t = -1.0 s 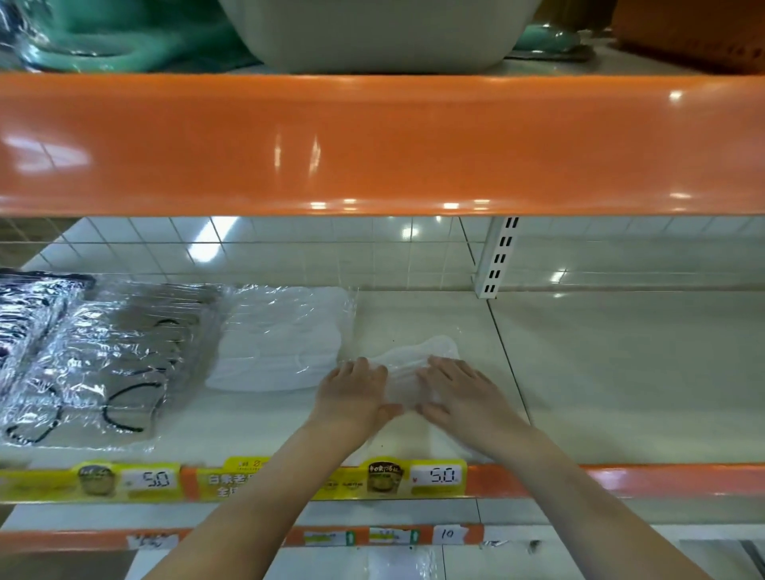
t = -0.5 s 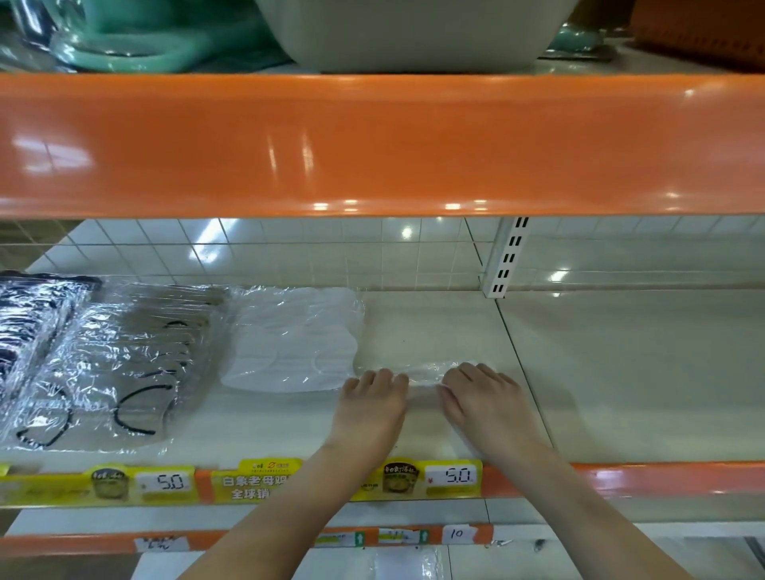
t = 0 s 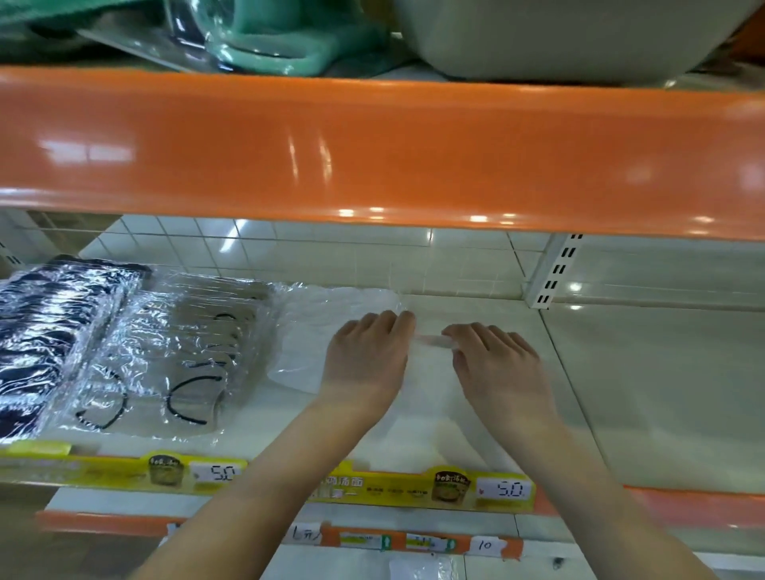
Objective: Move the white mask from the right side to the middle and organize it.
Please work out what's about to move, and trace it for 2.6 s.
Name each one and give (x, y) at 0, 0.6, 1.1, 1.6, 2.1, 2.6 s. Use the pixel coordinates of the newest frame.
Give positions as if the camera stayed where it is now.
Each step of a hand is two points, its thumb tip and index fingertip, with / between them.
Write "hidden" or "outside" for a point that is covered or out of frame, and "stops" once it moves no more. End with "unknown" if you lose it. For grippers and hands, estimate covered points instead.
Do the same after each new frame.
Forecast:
white mask in clear wrapper: (430, 342) (333, 380) (332, 368) (325, 374) (332, 365) (324, 360)
left hand: (384, 360)/(396, 342) (302, 383)/(328, 355) (299, 416)/(309, 389) (300, 401)/(304, 391) (238, 374)/(236, 337) (226, 387)/(226, 371)
right hand: (467, 345)/(453, 335) (367, 409)/(358, 393) (354, 404)/(353, 384) (327, 405)/(347, 393) (288, 370)/(303, 336) (283, 361)/(297, 337)

